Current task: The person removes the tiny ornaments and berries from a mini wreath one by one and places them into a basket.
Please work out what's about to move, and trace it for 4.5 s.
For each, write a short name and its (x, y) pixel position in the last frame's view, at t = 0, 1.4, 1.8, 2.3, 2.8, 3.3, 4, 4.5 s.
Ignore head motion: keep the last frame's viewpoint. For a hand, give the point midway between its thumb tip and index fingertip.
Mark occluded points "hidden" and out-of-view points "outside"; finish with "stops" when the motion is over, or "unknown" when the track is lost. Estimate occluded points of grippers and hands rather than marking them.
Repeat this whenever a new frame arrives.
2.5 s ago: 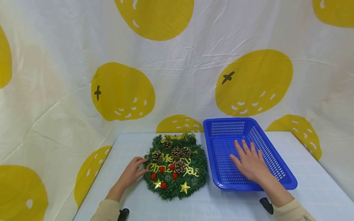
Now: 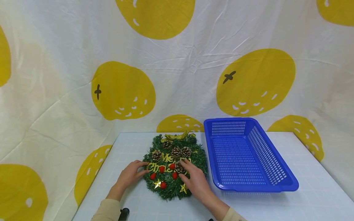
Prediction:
brown pine cone: (180, 167) (178, 164) (178, 166) (180, 161) (182, 154) (191, 137) (209, 128) (218, 131)
right hand: (179, 169) (176, 165) (174, 166) (177, 161) (179, 155) (188, 137) (206, 128) (216, 130)

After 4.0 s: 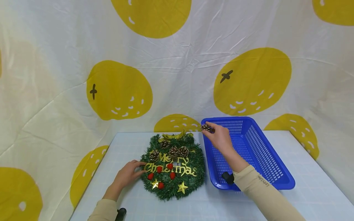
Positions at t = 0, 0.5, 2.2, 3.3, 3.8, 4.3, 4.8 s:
brown pine cone: (206, 128) (215, 130) (215, 147) stops
right hand: (204, 127) (214, 130) (212, 135) (183, 151) (173, 162) (170, 165) (168, 166)

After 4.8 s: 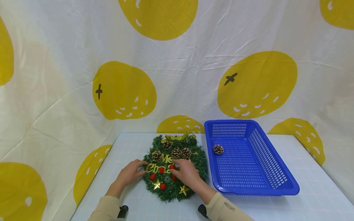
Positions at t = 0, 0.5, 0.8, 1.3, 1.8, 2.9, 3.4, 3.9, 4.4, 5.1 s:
small red berry: (171, 167) (172, 167) (171, 167) (171, 167) (172, 161) (184, 134) (198, 129) (210, 129) (213, 133) (214, 135)
right hand: (170, 167) (169, 167) (169, 168) (169, 168) (169, 162) (181, 136) (195, 129) (208, 130) (212, 134) (212, 137)

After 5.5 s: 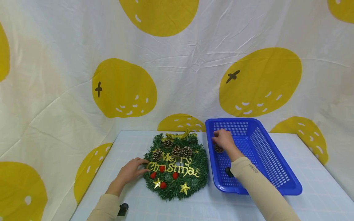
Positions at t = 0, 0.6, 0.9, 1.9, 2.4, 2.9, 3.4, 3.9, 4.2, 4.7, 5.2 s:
small red berry: (175, 176) (175, 176) (175, 176) (175, 176) (175, 176) (175, 176) (175, 175) (175, 175) (176, 174) (175, 167) (178, 158)
right hand: (214, 136) (209, 128) (197, 131) (174, 165) (173, 174) (175, 180) (173, 179) (173, 180) (174, 179) (173, 169) (175, 160)

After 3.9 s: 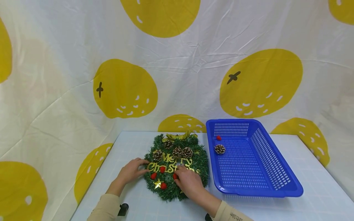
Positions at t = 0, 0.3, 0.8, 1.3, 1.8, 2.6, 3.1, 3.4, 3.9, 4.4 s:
small red berry: (175, 176) (176, 174) (176, 167) (179, 159) (182, 148) (209, 124) (217, 132) (218, 135) (228, 138) (240, 141)
right hand: (174, 180) (175, 179) (173, 170) (176, 161) (179, 149) (207, 125) (216, 134) (215, 138) (214, 138) (214, 130)

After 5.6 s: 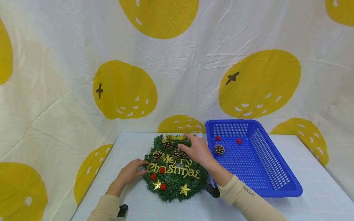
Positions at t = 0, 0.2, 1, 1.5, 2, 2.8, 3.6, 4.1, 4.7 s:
small red berry: (163, 187) (163, 187) (163, 187) (163, 187) (162, 186) (162, 186) (167, 169) (178, 144) (193, 129)
right hand: (180, 140) (175, 146) (158, 181) (158, 187) (158, 193) (160, 192) (163, 171) (174, 145) (188, 130)

